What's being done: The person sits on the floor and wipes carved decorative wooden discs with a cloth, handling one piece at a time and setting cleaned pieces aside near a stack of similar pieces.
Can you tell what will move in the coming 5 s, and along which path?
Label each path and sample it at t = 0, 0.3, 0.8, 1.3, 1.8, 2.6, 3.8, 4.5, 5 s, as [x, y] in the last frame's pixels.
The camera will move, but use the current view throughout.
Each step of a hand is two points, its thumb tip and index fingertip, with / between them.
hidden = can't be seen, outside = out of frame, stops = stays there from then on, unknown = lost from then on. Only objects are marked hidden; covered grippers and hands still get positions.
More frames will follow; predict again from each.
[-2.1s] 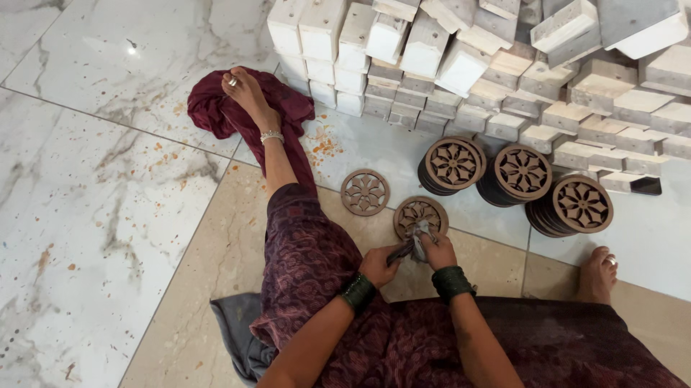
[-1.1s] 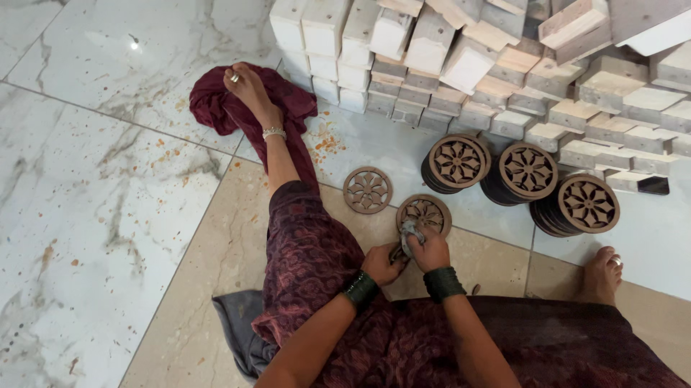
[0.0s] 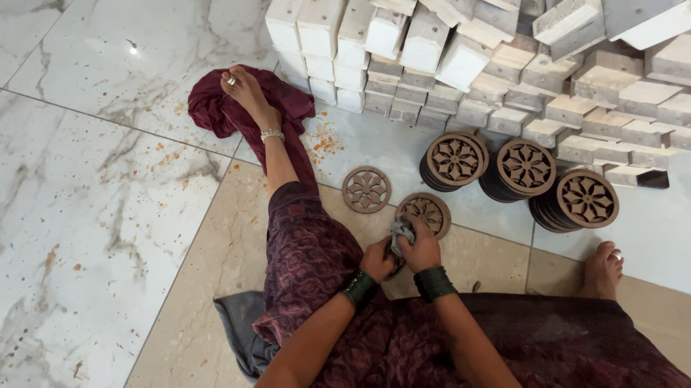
right hand: [401, 237]/[409, 215] [409, 233]/[417, 215] [415, 231]/[423, 215] [411, 230]/[415, 212] [404, 234]/[407, 217] [403, 237]/[405, 222] [414, 233]/[415, 219] [403, 235]/[409, 222] [404, 235]/[408, 222]

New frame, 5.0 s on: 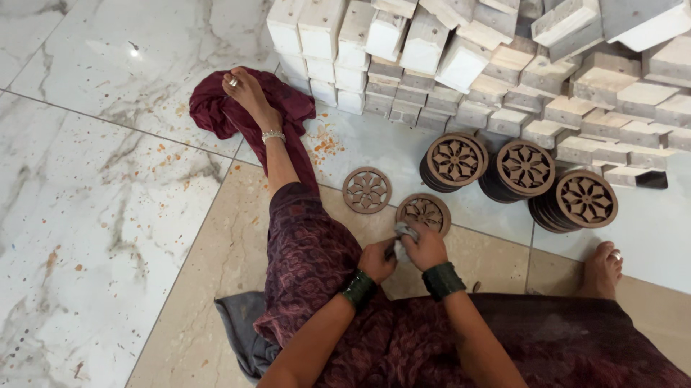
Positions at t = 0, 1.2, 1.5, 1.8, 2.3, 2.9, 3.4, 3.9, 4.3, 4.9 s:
small gray wiping cloth: [404, 236] [408, 239] [407, 237] [409, 239] [412, 239] [416, 237] [419, 240] [414, 239] [403, 238] [401, 237]
right hand: [404, 236]/[408, 222] [410, 235]/[413, 223] [408, 233]/[411, 220] [410, 233]/[415, 218] [411, 234]/[414, 222] [413, 230]/[416, 221] [416, 228]/[423, 220] [414, 232]/[415, 223] [404, 233]/[407, 220] [402, 232]/[406, 217]

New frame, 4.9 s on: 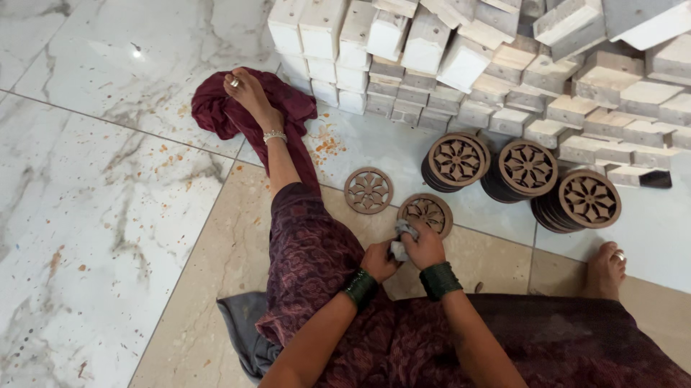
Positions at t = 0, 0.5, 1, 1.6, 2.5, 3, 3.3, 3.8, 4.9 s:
small gray wiping cloth: [403, 237] [413, 236] [409, 239] [400, 246] [400, 246] [406, 242] [413, 251] [434, 262] [434, 262]
carved wooden disc: [392, 251] [398, 249] [396, 248] [390, 247] [389, 246] [393, 246] [398, 244] [394, 240] [476, 194]
left hand: [401, 257]/[401, 239] [396, 255]/[400, 241] [393, 255]/[396, 240] [389, 248]/[392, 234] [394, 242]/[394, 230] [395, 243]/[395, 231] [400, 246]/[398, 231] [387, 225]/[386, 217] [397, 247]/[399, 236]
right hand: [404, 232]/[408, 217] [414, 228]/[424, 216] [410, 237]/[417, 224] [397, 251]/[407, 234] [400, 243]/[405, 228] [407, 239]/[413, 222] [412, 249]/[418, 232] [391, 259]/[396, 217] [448, 213]/[477, 171]

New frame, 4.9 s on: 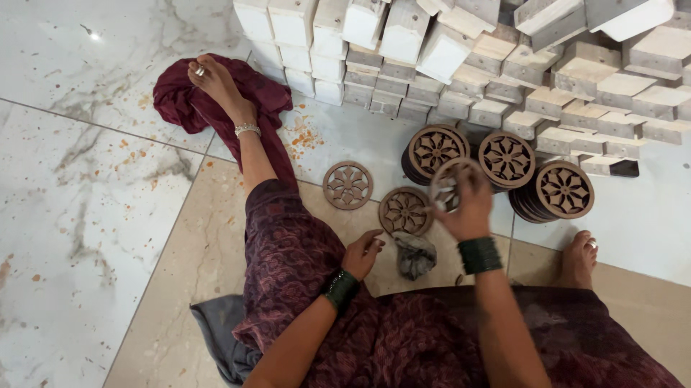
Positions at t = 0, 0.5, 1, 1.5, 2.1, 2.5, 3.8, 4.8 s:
small gray wiping cloth: [415, 257] [415, 257] [415, 257] [415, 257] [415, 257] [415, 257] [427, 233] [397, 232]
carved wooden disc: [457, 186] [516, 157] [509, 159] stops
carved wooden disc: [348, 185] [348, 185] [348, 185] [361, 203] [383, 210] [397, 220] [390, 229] [385, 246]
short stack of carved wooden discs: [406, 212] [406, 212] [406, 212] [406, 212] [406, 214] [380, 215] stops
left hand: [378, 240]/[381, 229] [380, 255]/[387, 244] [390, 263]/[399, 253] [399, 282]/[399, 277] [399, 251]/[390, 235] [402, 248]/[401, 231] [384, 242]/[381, 230] [381, 253]/[387, 233]
right hand: [429, 205]/[457, 163] [482, 176]/[514, 138] [394, 202]/[387, 183] [363, 236]/[352, 222] [400, 204]/[400, 194] [425, 201]/[420, 195] [433, 216]/[429, 198] [396, 216]/[400, 207]

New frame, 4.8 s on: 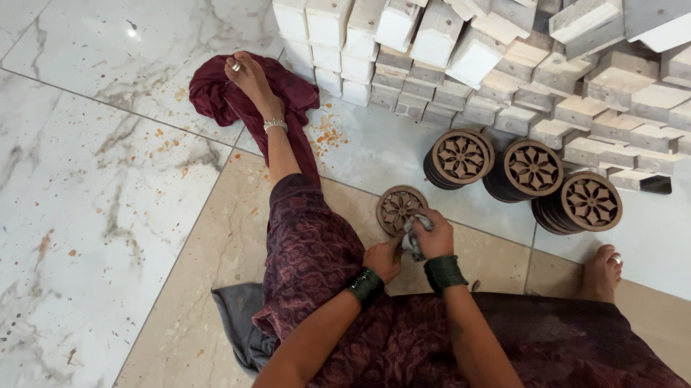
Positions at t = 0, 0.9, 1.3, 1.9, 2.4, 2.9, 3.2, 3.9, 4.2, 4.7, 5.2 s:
small gray wiping cloth: [415, 234] [421, 238] [429, 240] [429, 240] [426, 241] [429, 242] [409, 242] [419, 239] [421, 244] [431, 245] [428, 246]
left hand: [395, 255]/[402, 236] [404, 260]/[407, 242] [393, 257]/[409, 240] [390, 258]/[411, 237] [399, 265]/[396, 263] [398, 255]/[409, 238] [400, 255]/[404, 242] [398, 252]/[406, 235] [405, 262]/[409, 240] stops
right hand: [413, 219]/[417, 211] [420, 223]/[422, 214] [425, 222]/[428, 215] [423, 220]/[429, 214] [420, 223]/[424, 219] [424, 219]/[427, 215] [407, 226]/[410, 218] [413, 223]/[415, 216] [417, 227]/[419, 218] [426, 229]/[429, 223] [423, 224]/[422, 220]

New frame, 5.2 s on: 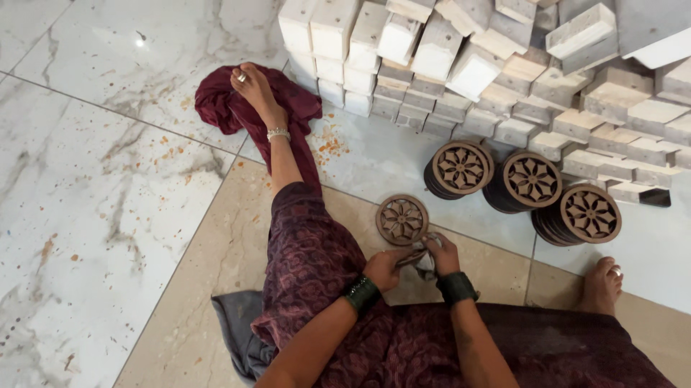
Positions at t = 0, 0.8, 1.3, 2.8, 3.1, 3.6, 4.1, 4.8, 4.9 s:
small gray wiping cloth: [428, 255] [414, 247] [424, 253] [412, 250] [419, 255] [419, 250] [410, 252] [421, 255] [415, 251]
carved wooden disc: [409, 258] [398, 258] [407, 260] [397, 258] [404, 259] [402, 261] [396, 261] [404, 260] [398, 259]
right hand: [424, 233]/[422, 230] [412, 240]/[414, 227] [421, 241]/[421, 227] [409, 242]/[410, 229] [418, 243]/[414, 233] [415, 240]/[413, 228] [410, 241]/[407, 228] [419, 242]/[415, 230] [415, 243]/[415, 229]

